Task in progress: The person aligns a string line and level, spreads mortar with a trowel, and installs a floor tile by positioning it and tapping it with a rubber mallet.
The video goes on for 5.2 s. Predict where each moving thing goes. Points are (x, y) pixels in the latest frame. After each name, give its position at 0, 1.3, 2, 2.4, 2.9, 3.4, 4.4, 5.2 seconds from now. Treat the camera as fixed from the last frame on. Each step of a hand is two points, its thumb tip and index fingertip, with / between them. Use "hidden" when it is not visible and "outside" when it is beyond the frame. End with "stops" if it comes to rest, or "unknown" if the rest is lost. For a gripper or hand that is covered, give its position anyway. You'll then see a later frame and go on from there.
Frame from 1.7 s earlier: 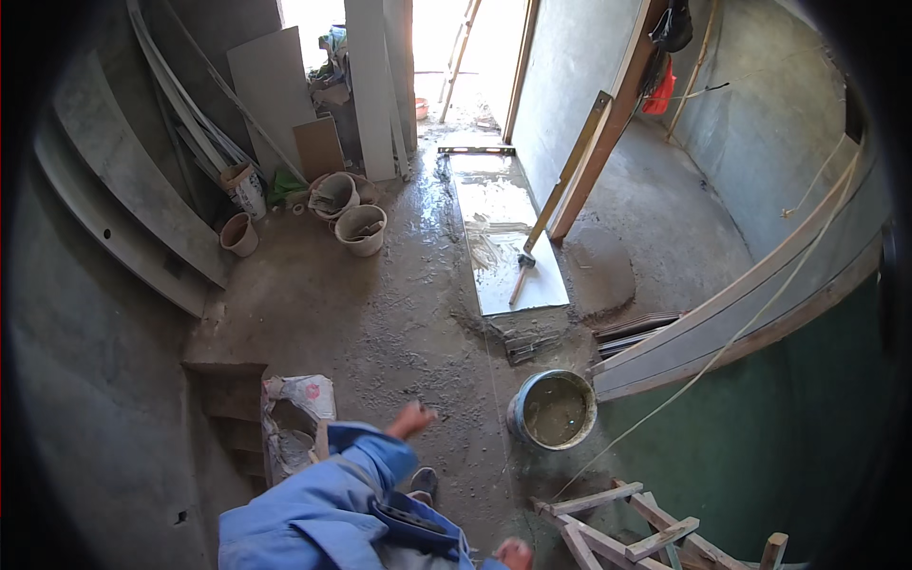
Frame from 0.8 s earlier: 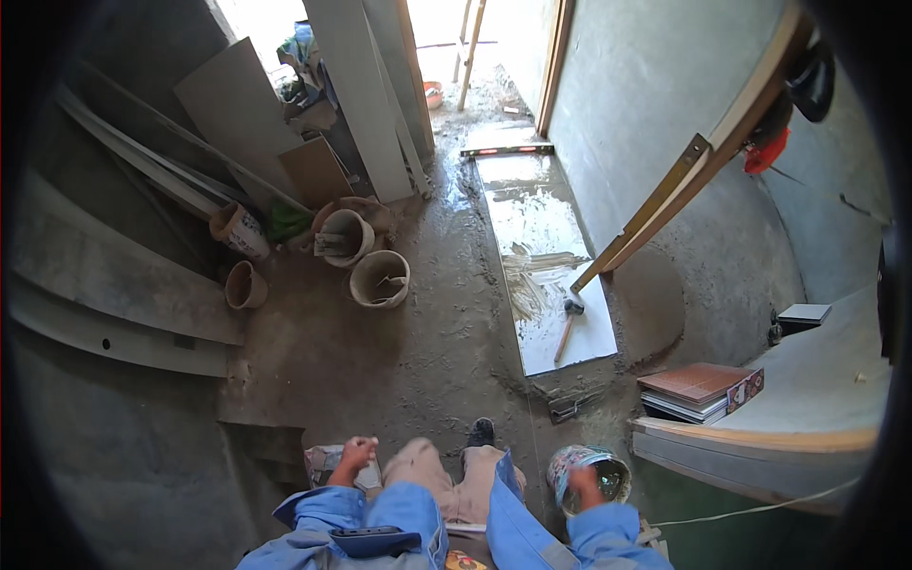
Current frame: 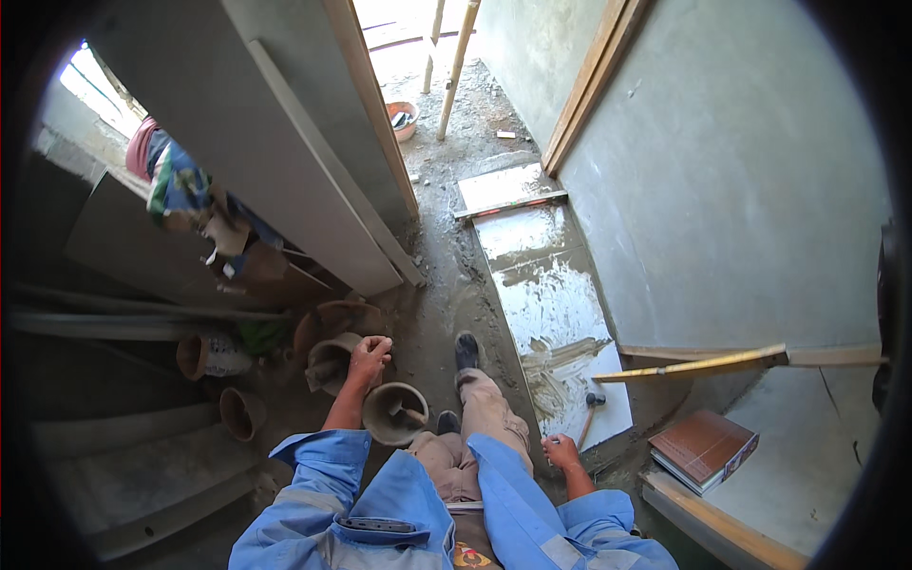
silver spirit level with red grips: (512, 205) (516, 225) (518, 202) stops
left hand: (389, 342)/(387, 345) (466, 192)/(462, 193) (457, 187)/(458, 188) stops
right hand: (542, 439)/(545, 441) (521, 229)/(526, 233) (482, 199)/(484, 195) (457, 179)/(459, 180) (456, 179)/(457, 180) (459, 179)/(461, 181) (462, 185)/(457, 182) (464, 183)/(466, 183)

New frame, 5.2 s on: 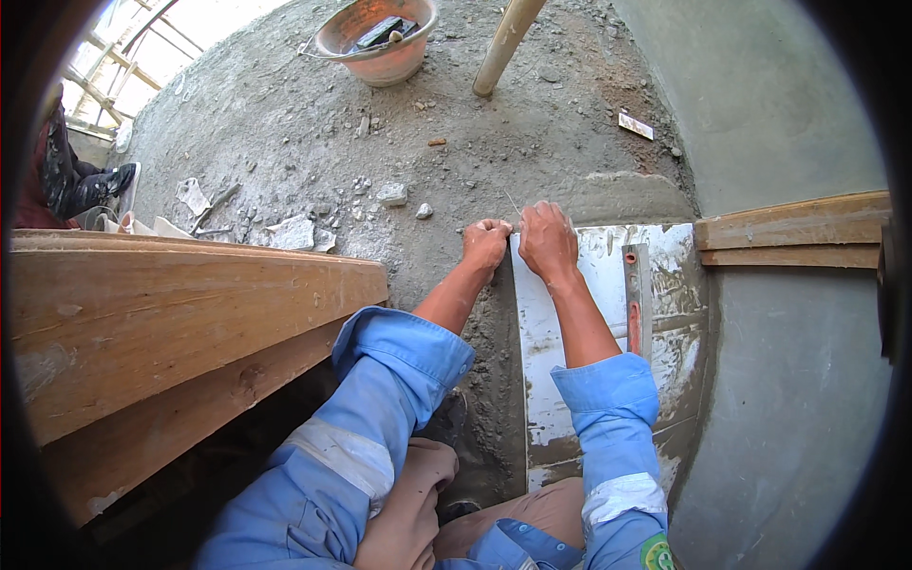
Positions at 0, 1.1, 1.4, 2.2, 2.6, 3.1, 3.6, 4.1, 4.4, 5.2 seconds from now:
thin white string line: (514, 222) (510, 226) (511, 225) (508, 221) (508, 214) (502, 214) (493, 220) hidden hidden hidden
left hand: (509, 225)/(510, 229) (510, 227)/(511, 231) (509, 227)/(508, 230) (506, 221)/(504, 214) (503, 215)/(498, 211) (500, 216)/(496, 212) (496, 206)/(495, 199) (473, 176)/(465, 172) (512, 230)/(494, 209) (423, 369)/(434, 374)
right hand: (523, 222)/(527, 222) (516, 211)/(521, 211) (517, 213)/(522, 213) (557, 301)/(559, 297) (566, 329)/(568, 326) (561, 333)/(565, 329) (562, 356)/(569, 350) (566, 436)/(580, 424) (583, 441)/(593, 422) (356, 399)/(378, 380)

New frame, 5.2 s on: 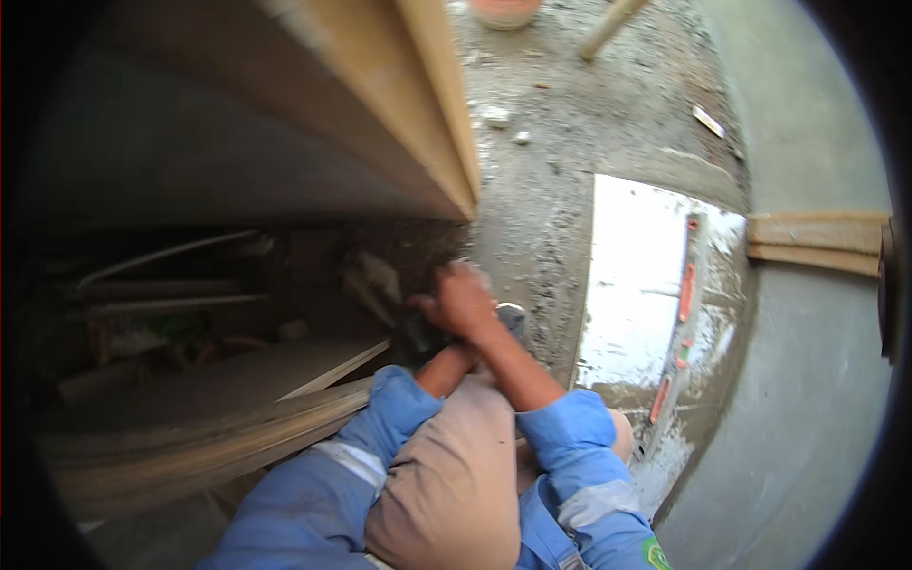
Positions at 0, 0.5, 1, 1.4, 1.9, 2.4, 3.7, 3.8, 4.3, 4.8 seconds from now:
claw hammer with grey grip: hidden (436, 283) (627, 327) (640, 326) (632, 298) (629, 229) (617, 204) (615, 201) (623, 210) (641, 220)
left hand: (486, 293)/(496, 301) (514, 281)/(506, 280) (580, 167)/(581, 156) (594, 172)/(593, 165) (595, 170)/(589, 165) stops
right hand: (419, 303)/(444, 290) (458, 293)/(458, 284) (614, 366)/(624, 361) (623, 363)/(630, 364) (614, 331)/(623, 332) (622, 252)/(629, 248) (613, 223)/(623, 217) (611, 225)/(621, 218) (614, 232)/(624, 226) (618, 238)/(629, 231)

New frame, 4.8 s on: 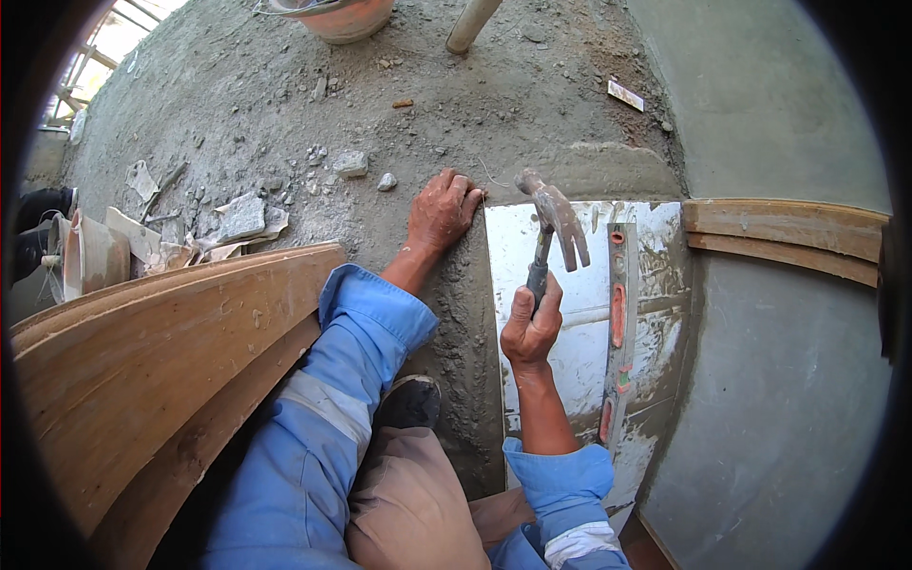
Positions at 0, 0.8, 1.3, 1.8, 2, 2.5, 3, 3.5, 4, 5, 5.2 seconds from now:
claw hammer with grey grip: (542, 251) (535, 245) (490, 236) (523, 238) (505, 234) (532, 241) (514, 232) (519, 236) (579, 309) (567, 415) (569, 417)
right hand: (515, 282)/(530, 265) (511, 278)/(526, 264) (488, 271)/(503, 262) (507, 272)/(520, 262) (504, 266)/(519, 260) (512, 272)/(526, 262) (505, 267)/(522, 264) (511, 265)/(526, 260) (563, 355)/(560, 353) (550, 446)/(539, 455) (549, 448)/(540, 456)

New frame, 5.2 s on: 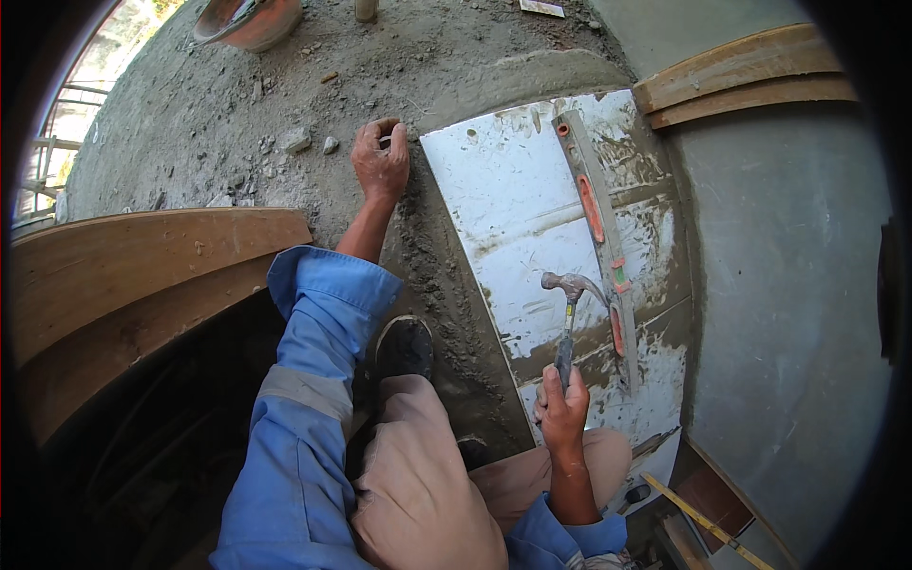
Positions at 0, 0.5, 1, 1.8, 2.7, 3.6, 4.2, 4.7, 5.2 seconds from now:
claw hammer with grey grip: (567, 329) (478, 351) (337, 360) hidden hidden hidden hidden hidden hidden
thin white string line: hidden hidden hidden hidden hidden outside outside outside (576, 566)
left hand: (401, 127)/(395, 124) (545, 171)/(540, 160) (670, 322)/(662, 304) (519, 238)/(503, 231) (616, 405)/(604, 382) (549, 552)/(544, 539) outside outside outside
right hand: (552, 367)/(547, 379) (465, 373)/(476, 372) (603, 468)/(592, 452) (420, 327)/(423, 327) outside outside outside (562, 558)/(570, 555) (565, 549)/(567, 548)

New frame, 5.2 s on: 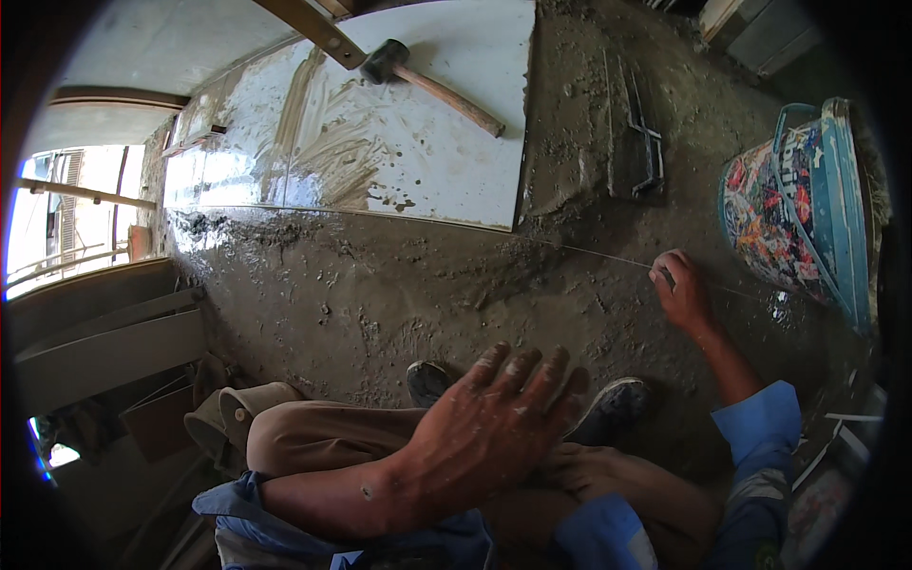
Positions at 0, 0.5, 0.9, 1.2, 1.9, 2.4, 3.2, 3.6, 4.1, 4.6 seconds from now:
thin white string line: (606, 256) (594, 252) (598, 253) (597, 251) (596, 252) (601, 253) (599, 258) (585, 253) (583, 252) (589, 248)
left hand: (543, 434)/(567, 380) (544, 409)/(552, 373) (535, 401)/(546, 365) (534, 398)/(544, 362) (523, 409)/(536, 367) (524, 402)/(530, 370) (527, 403)/(536, 364) (528, 400)/(537, 362) (528, 397)/(536, 359) (533, 393)/(539, 360)
right hand: (654, 275)/(658, 269) (667, 261)/(667, 259) (657, 257)/(661, 255) (654, 264)/(662, 255) (651, 263)/(657, 259) (656, 244)/(659, 241) (657, 239)/(658, 249) (641, 258)/(651, 259) (638, 260)/(650, 251) (647, 256)/(656, 258)

